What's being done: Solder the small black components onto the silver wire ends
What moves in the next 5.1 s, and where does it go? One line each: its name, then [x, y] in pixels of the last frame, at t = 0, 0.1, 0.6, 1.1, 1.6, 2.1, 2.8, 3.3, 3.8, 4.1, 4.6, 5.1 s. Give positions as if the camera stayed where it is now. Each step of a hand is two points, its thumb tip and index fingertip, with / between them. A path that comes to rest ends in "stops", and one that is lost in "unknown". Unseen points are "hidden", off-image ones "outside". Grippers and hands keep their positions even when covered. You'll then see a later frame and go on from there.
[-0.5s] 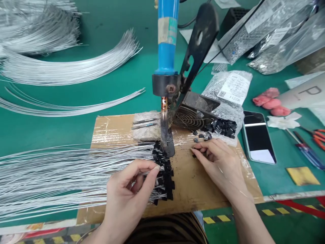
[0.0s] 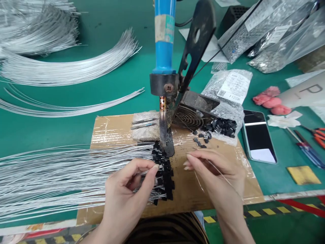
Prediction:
thin solder wire: [219, 172] [213, 176] [196, 179] [196, 179] [188, 167] [192, 184] [193, 179] [194, 179] [193, 179] stops
small black component: [188, 157] [181, 160] [164, 168] [163, 169] [163, 163] [161, 156] stops
silver wire lead: [143, 174] [144, 173] [146, 175] [146, 175] [146, 168] [145, 160] [145, 155] stops
left hand: [152, 168]/[152, 172] [153, 169]/[153, 172] [159, 172]/[160, 179] [158, 171]/[160, 178] [160, 164]/[162, 169] [158, 156]/[158, 162] [158, 152]/[158, 157] stops
right hand: [189, 157]/[190, 157] [181, 160]/[182, 162] [166, 164]/[166, 168] [165, 164]/[165, 169] [190, 160]/[179, 150] [178, 165]/[180, 175] [175, 161]/[183, 172] [176, 162]/[182, 173] [175, 161]/[180, 172] stops

